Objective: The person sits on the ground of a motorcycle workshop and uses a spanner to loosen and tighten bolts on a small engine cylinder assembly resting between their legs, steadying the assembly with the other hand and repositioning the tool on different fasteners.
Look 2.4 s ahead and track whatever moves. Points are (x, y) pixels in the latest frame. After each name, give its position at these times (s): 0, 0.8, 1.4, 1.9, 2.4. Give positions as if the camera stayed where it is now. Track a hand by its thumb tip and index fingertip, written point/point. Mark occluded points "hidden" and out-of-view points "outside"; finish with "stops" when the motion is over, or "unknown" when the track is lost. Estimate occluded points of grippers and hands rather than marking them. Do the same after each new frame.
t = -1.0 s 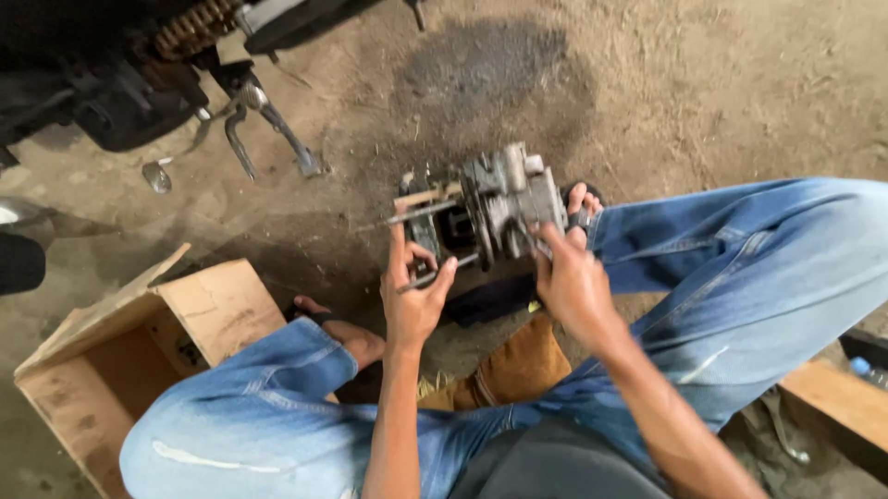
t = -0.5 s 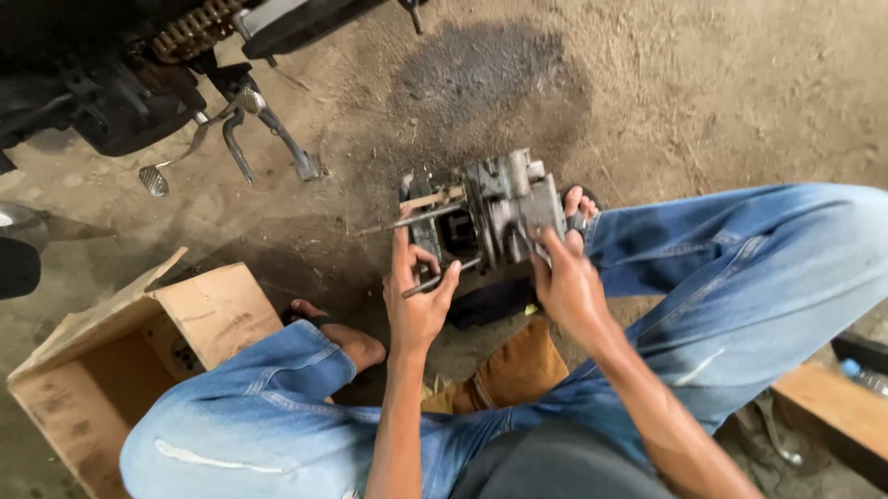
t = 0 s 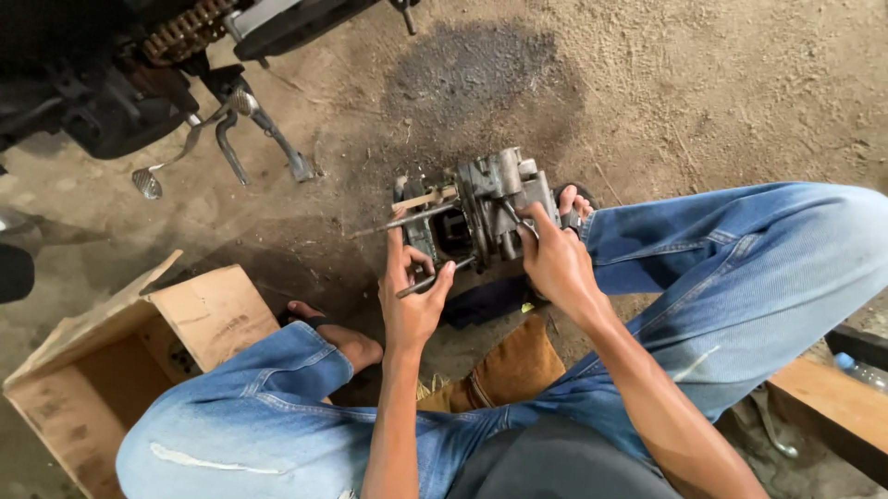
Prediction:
small metal spanner: (523, 222) (524, 231) (554, 211) (546, 219) (562, 216)
right hand: (523, 233)/(527, 212) (534, 241)/(532, 219) (547, 217)/(553, 194) (538, 221)/(541, 201) (557, 215)/(561, 197)

